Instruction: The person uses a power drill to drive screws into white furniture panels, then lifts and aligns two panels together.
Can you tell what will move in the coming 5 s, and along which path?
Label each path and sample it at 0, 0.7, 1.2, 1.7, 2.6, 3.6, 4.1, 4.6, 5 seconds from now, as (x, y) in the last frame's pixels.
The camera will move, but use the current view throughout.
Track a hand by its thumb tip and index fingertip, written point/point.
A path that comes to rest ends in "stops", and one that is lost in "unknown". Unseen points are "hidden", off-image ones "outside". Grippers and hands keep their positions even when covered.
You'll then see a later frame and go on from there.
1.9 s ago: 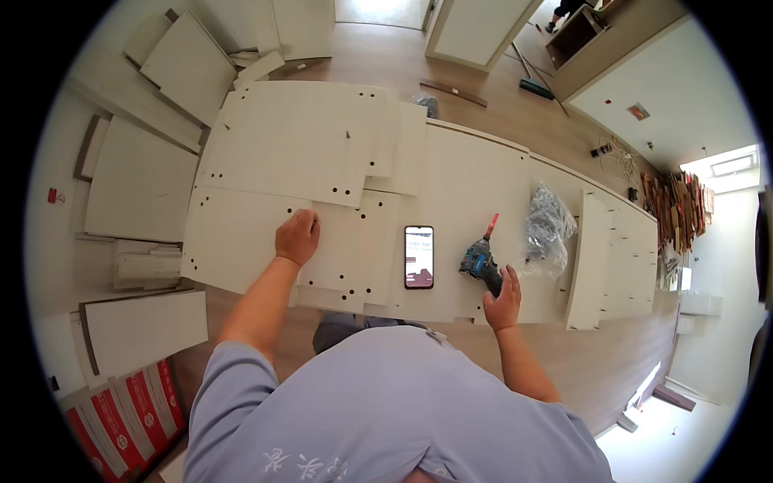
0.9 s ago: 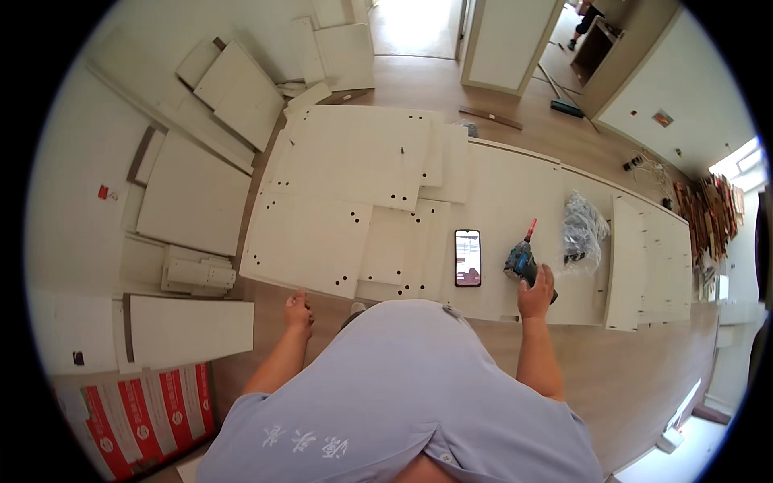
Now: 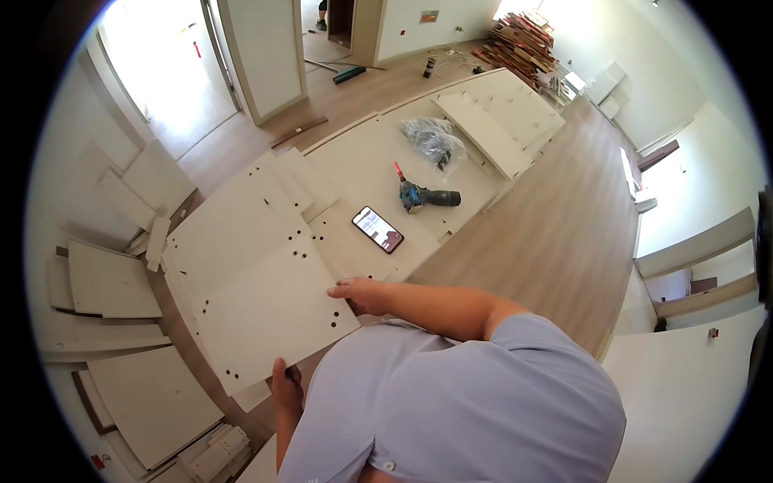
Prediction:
blue and black cordless drill: (419, 196) (419, 196) (419, 196) (419, 196) (419, 196) (425, 197) (381, 269) (373, 286) (353, 292)
small white drilled panel: (271, 308) (455, 133) (475, 131) (472, 128) (480, 125) stops
handful of connector screws: (291, 374) (348, 277) (351, 269) (357, 291) hidden (318, 320) (322, 320) (325, 303) (282, 313)
left hand: (279, 359)/(283, 362) (341, 262)/(348, 271) (338, 257)/(346, 265) (341, 278)/(347, 279) (325, 284)/(305, 275) (306, 308)/(308, 303) (324, 302)/(326, 305) (327, 294)/(330, 298) (277, 301)/(282, 303)
right hand: (329, 291)/(327, 297) (490, 169)/(481, 167) (499, 149)/(493, 150) (503, 152)/(500, 158) (448, 194)/(441, 180) (432, 219)/(418, 205) (394, 289)/(378, 280) (382, 307)/(377, 298) (366, 307)/(364, 298)

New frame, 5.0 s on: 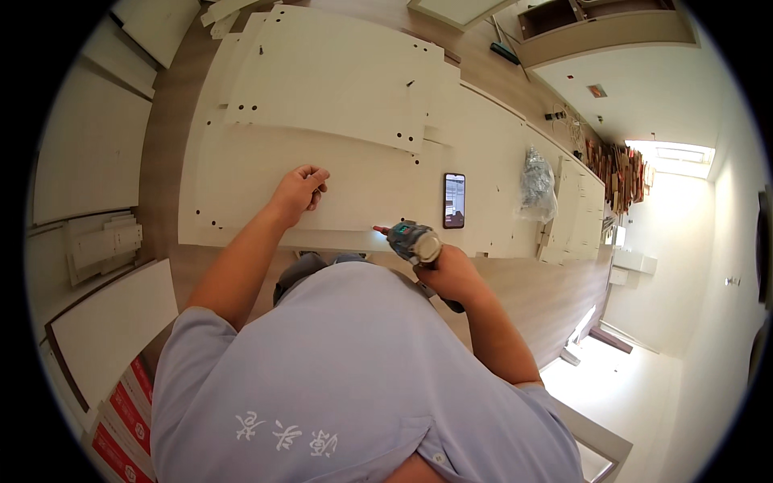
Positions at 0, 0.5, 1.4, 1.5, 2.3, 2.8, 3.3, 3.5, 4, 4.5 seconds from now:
blue and black cordless drill: (415, 244) (412, 242) (445, 236) (443, 236) (427, 231) (454, 243) (445, 231) (446, 234) (438, 233) (450, 227)
handful of connector screws: (318, 187) (314, 192) (356, 213) (357, 213) (352, 188) (319, 191) (323, 192) (323, 192) (318, 191) (339, 193)
left hand: (326, 172)/(326, 178) (317, 174)/(324, 173) (358, 219)/(372, 209) (360, 220)/(375, 211) (358, 187)/(362, 176) (325, 180)/(330, 172) (329, 188)/(336, 174) (329, 184)/(336, 173) (320, 168)/(328, 174) (335, 166)/(349, 185)
right hand: (419, 269)/(419, 257) (418, 266)/(419, 255) (435, 264)/(428, 247) (436, 264)/(429, 247) (421, 256)/(419, 247) (448, 265)/(449, 260) (443, 259)/(443, 251) (445, 257)/(444, 248) (443, 257)/(443, 246) (440, 256)/(436, 236)

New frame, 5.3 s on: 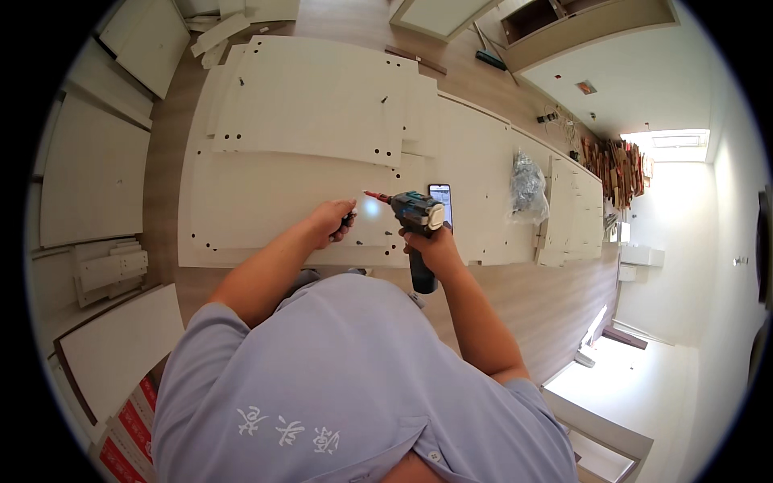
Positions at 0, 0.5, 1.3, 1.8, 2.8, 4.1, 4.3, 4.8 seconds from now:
blue and black cordless drill: (417, 215) (342, 220) (200, 227) (204, 227) (261, 216) (182, 211) (199, 196) (252, 185)
handful of connector screws: (348, 219) (266, 268) (257, 307) (234, 284) (239, 241) (224, 281) (218, 276) (218, 247)
left hand: (352, 199)/(349, 215) (266, 248)/(268, 256) (249, 294)/(249, 293) (225, 275)/(231, 278) (246, 237)/(240, 232) (214, 265)/(219, 271) (205, 263)/(210, 262) (222, 240)/(224, 238)
right hand: (409, 238)/(407, 223) (346, 245)/(347, 235) (218, 239)/(226, 229) (224, 245)/(227, 229) (274, 241)/(278, 232) (201, 229)/(206, 218) (215, 224)/(220, 212) (264, 210)/(259, 204)

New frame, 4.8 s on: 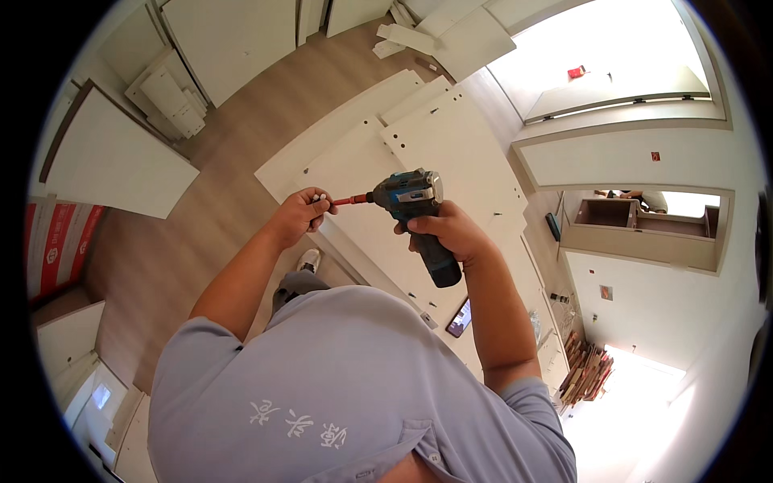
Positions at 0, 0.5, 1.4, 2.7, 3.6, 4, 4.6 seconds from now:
blue and black cordless drill: (411, 198) (418, 165) (393, 103) (400, 252) (400, 252) (400, 252) (386, 255)
handful of connector screws: (318, 202) (343, 203) (349, 201) (333, 192) (329, 196) (331, 194) (342, 214)
left hand: (327, 201)/(329, 201) (351, 203)/(352, 202) (354, 204)/(355, 203) (340, 198)/(345, 190) (337, 201)/(343, 192) (336, 200)/(342, 194) (352, 204)/(352, 204)
right hand: (414, 225)/(404, 215) (407, 183)/(405, 179) (389, 125)/(393, 127) (444, 247)/(462, 231) (430, 271)/(442, 262) (406, 299)/(418, 285) (391, 282)/(400, 254)

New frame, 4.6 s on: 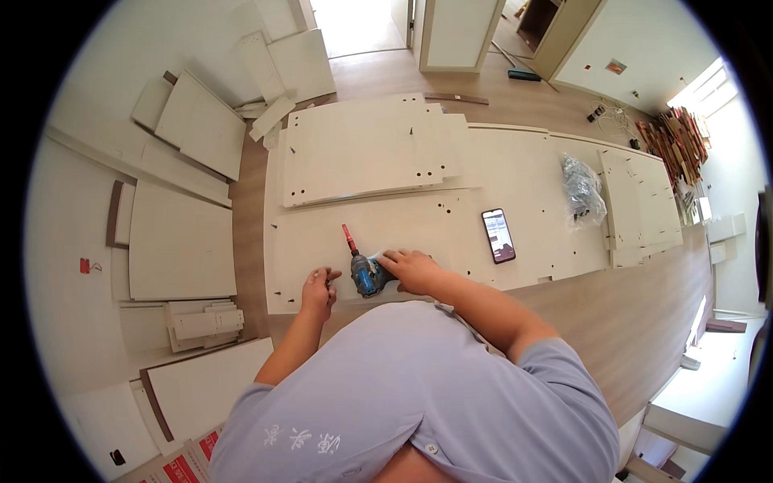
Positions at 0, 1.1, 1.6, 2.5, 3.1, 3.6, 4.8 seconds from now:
blue and black cordless drill: (371, 274) (442, 256) (469, 195) (465, 182) (447, 189) (450, 182) (537, 230)
handful of connector screws: (327, 280) (391, 254) hidden hidden hidden hidden hidden
left hand: (323, 269)/(328, 267) (389, 249)/(396, 251) (366, 256)/(369, 260) (369, 254)/(371, 259) (366, 254)/(367, 258) (361, 253)/(363, 257) (340, 256)/(343, 261)
right hand: (402, 283)/(384, 260) (445, 276)/(445, 266) (471, 215)/(478, 211) (464, 204)/(469, 203) (460, 207)/(461, 202) (463, 202)/(465, 198) (511, 269)/(506, 252)

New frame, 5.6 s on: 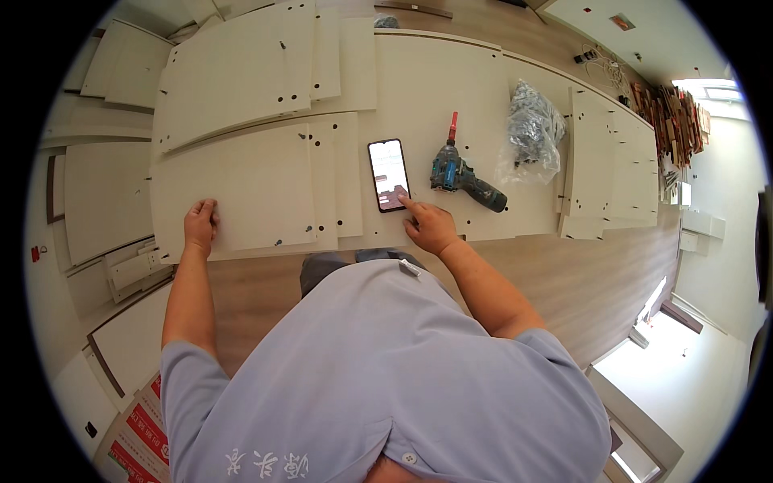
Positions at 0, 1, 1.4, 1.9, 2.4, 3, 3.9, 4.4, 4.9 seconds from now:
right hand: (409, 224)/(402, 200) (409, 222)/(399, 199) (408, 222)/(399, 194) (408, 221)/(399, 192) (408, 221)/(400, 193) (409, 222)/(401, 193) (411, 220)/(402, 193) (396, 220)/(398, 195) (317, 234)/(325, 221)

